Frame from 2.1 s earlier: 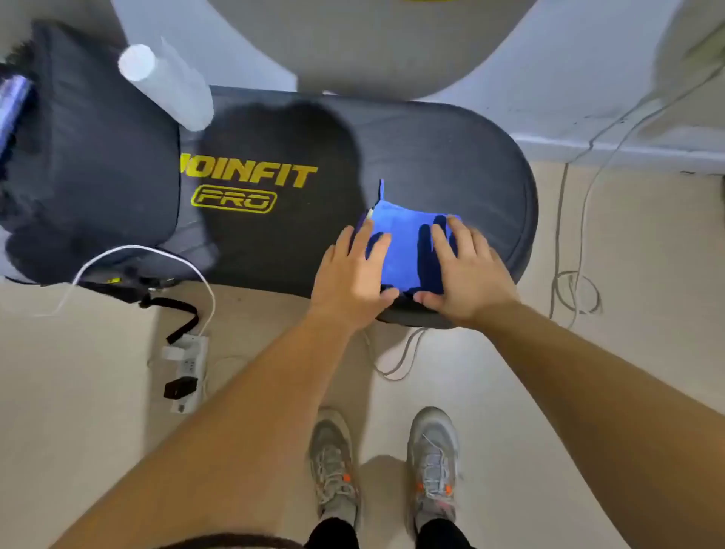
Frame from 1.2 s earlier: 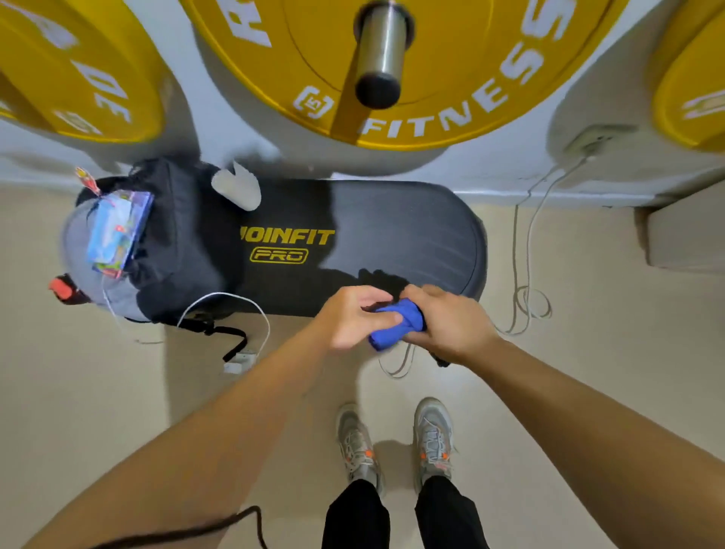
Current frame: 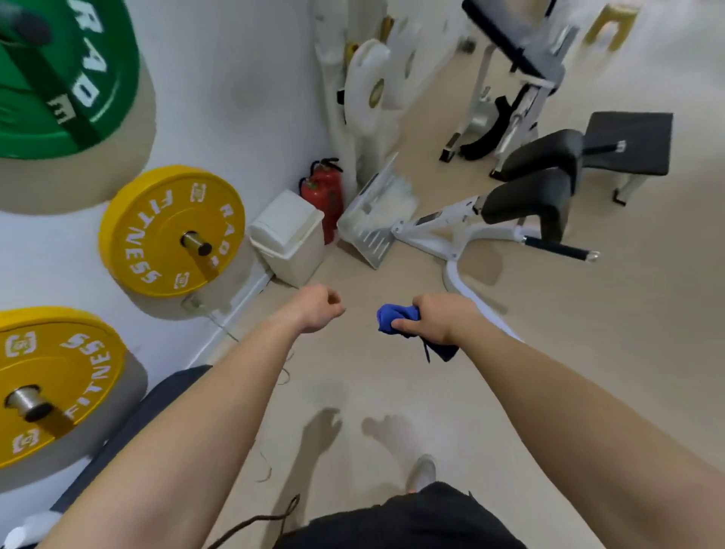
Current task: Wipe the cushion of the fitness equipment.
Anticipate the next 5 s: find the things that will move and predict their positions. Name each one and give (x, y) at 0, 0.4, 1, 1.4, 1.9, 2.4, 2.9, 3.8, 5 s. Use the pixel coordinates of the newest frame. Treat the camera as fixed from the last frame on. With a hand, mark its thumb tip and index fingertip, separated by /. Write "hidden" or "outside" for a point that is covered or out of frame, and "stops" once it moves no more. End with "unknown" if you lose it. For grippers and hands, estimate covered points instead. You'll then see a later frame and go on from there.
blue towel: (410, 326) (559, 273) (642, 191) (645, 164) (672, 155) (647, 162) (575, 170) (567, 175) (563, 177)
left hand: (343, 307)/(339, 306) (477, 258)/(468, 257) (561, 172)/(556, 177) (590, 150)/(583, 155) (643, 164)/(633, 169) (623, 172)/(613, 174) (572, 168)/(570, 165) (561, 172)/(556, 167) (559, 172)/(551, 172)
right hand: (395, 322)/(425, 324) (545, 267)/(571, 277) (627, 184)/(651, 195) (633, 159)/(649, 168) (665, 153)/(662, 155) (639, 161)/(644, 164) (578, 173)/(577, 168) (571, 183)/(558, 180) (571, 186)/(558, 182)

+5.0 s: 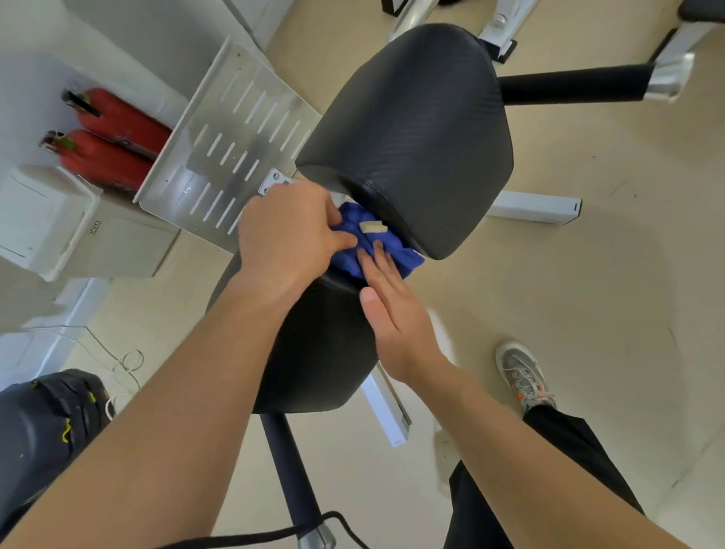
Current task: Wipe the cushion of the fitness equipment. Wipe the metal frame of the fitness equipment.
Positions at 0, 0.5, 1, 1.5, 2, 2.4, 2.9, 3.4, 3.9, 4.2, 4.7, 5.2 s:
blue towel: (369, 241) (363, 245) (354, 240) (364, 248) (369, 245) (336, 261) outside outside (43, 274) (161, 186) (286, 192) (271, 185)
left hand: (358, 226)/(338, 220) (351, 237)/(331, 226) (341, 230)/(323, 219) (355, 236)/(340, 225) (357, 218)/(339, 210) (312, 252)/(290, 251) outside outside outside (95, 203)/(103, 206) (234, 208)/(240, 207) (256, 194)/(265, 185)
right hand: (368, 288)/(365, 247) (370, 295)/(364, 253) (361, 298)/(362, 249) (375, 298)/(372, 256) (365, 296)/(373, 242) (375, 299)/(367, 237) outside outside (37, 255)/(50, 251) (172, 183)/(170, 182) (267, 225)/(276, 207) (244, 202)/(274, 191)

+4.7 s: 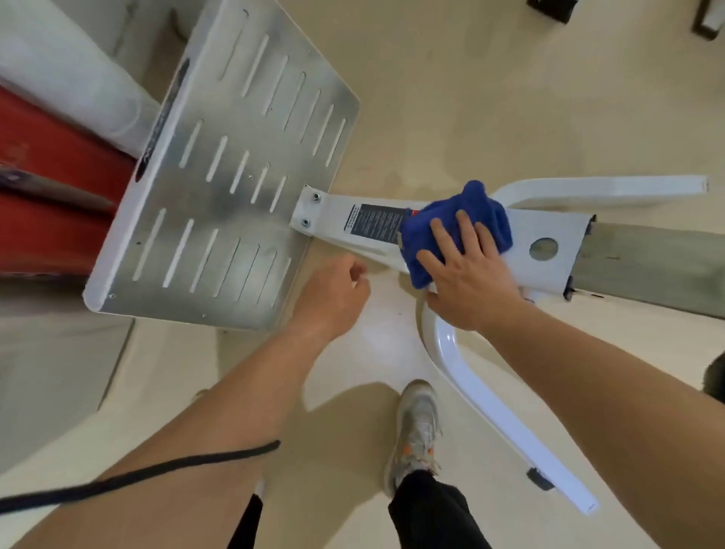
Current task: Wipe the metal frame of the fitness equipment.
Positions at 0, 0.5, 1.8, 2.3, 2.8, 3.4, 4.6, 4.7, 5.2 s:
blue towel: (454, 230) (428, 221) (350, 213) (342, 212) (408, 235) (538, 225) outside (682, 277) (620, 260)
left hand: (363, 277)/(363, 270) (366, 240)/(370, 219) (335, 232)/(336, 210) (329, 226)/(331, 209) (379, 261)/(389, 225) (486, 242)/(511, 204) (634, 258)/(723, 252) (591, 256)/(667, 251) (564, 239)/(623, 238)
right hand: (426, 292)/(425, 256) (393, 263)/(402, 228) (342, 229)/(347, 202) (332, 226)/(337, 201) (402, 271)/(424, 243) (487, 250)/(545, 221) (601, 271)/(707, 293) (577, 278)/(678, 286) (561, 290)/(610, 262)

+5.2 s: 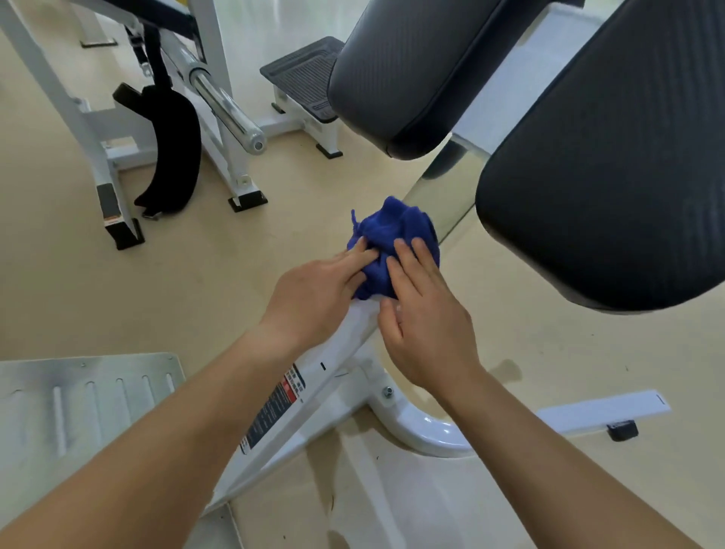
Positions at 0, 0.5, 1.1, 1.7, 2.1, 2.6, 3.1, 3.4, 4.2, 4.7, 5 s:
blue towel: (393, 246) (388, 265) (547, 67) (579, 15) (556, 44) (533, 67) (550, 46) (551, 50) (421, 209) (407, 252) (441, 289)
left hand: (358, 270)/(379, 236) (393, 296)/(397, 275) (511, 90)/(543, 53) (576, 41)/(580, 19) (515, 92)/(559, 57) (501, 106)/(532, 82) (518, 86)/(548, 67) (525, 75)/(551, 47) (416, 223)/(428, 206) (390, 258)/(407, 235) (442, 291)/(435, 258)
right hand: (392, 294)/(394, 253) (416, 294)/(396, 286) (653, 78)/outside (644, 88)/outside (645, 89)/(690, 3) (647, 83)/(688, 3) (638, 92)/(687, 5) (638, 91)/(687, 5) (575, 134)/(589, 84) (398, 298)/(414, 243) (450, 321)/(461, 286)

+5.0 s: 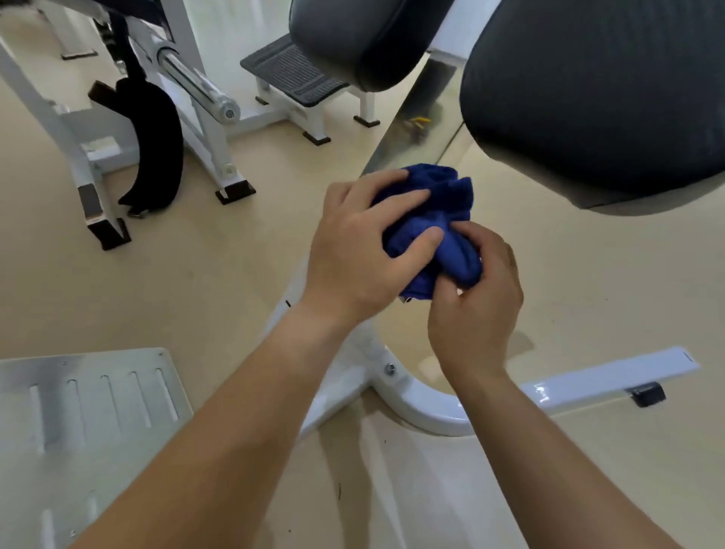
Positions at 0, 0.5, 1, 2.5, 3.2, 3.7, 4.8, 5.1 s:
blue towel: (432, 228) (440, 199) (423, 234) (398, 321) (382, 305) (374, 319) (310, 389) (311, 428)
left hand: (431, 225)/(421, 192) (426, 197)/(424, 173) (405, 221)/(405, 202) (368, 341)/(371, 331) (368, 299)/(364, 295) (352, 304)/(346, 306) (285, 383)/(277, 367) (275, 429)/(287, 422)
right hand: (446, 266)/(454, 223) (439, 225)/(457, 179) (460, 257)/(446, 261) (420, 326)/(430, 299) (401, 295)/(393, 309) (390, 301)/(393, 329) (314, 379)/(330, 369) (333, 412)/(345, 385)

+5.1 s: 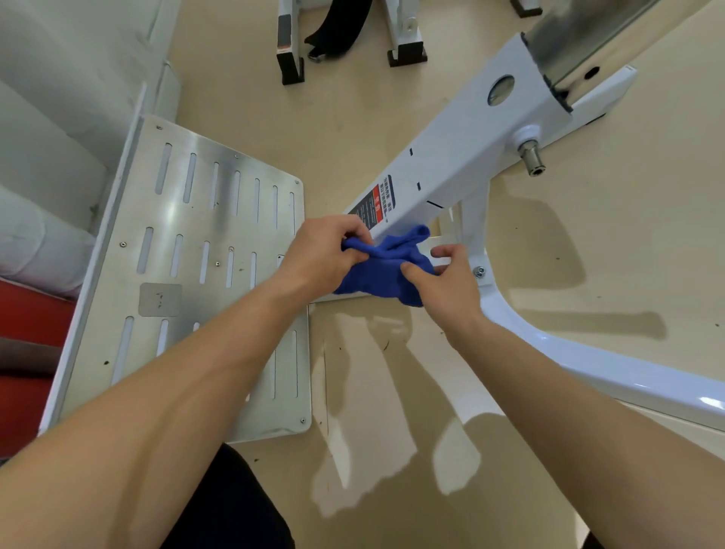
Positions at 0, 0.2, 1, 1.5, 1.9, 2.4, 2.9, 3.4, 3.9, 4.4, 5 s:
blue towel: (386, 266) (402, 271) (443, 262) (427, 231) (442, 195) (439, 167) (442, 169) (397, 208) (364, 236) (354, 245) (323, 276)
left hand: (358, 250)/(369, 248) (373, 251)/(386, 250) (446, 245)/(426, 252) (402, 180)/(396, 177) (416, 114)/(413, 107) (460, 176)/(440, 120) (449, 175)/(442, 124) (397, 210)/(392, 167) (369, 241)/(363, 208) (356, 252)/(350, 217) (321, 285)/(312, 249)
right hand: (409, 264)/(430, 250) (423, 267)/(418, 225) (437, 263)/(457, 234) (487, 263)/(498, 261) (519, 204)/(503, 196) (472, 188)/(488, 165) (470, 183)/(501, 159) (441, 212)/(427, 206) (395, 243)/(378, 246) (384, 246)/(374, 243) (341, 278)/(342, 275)

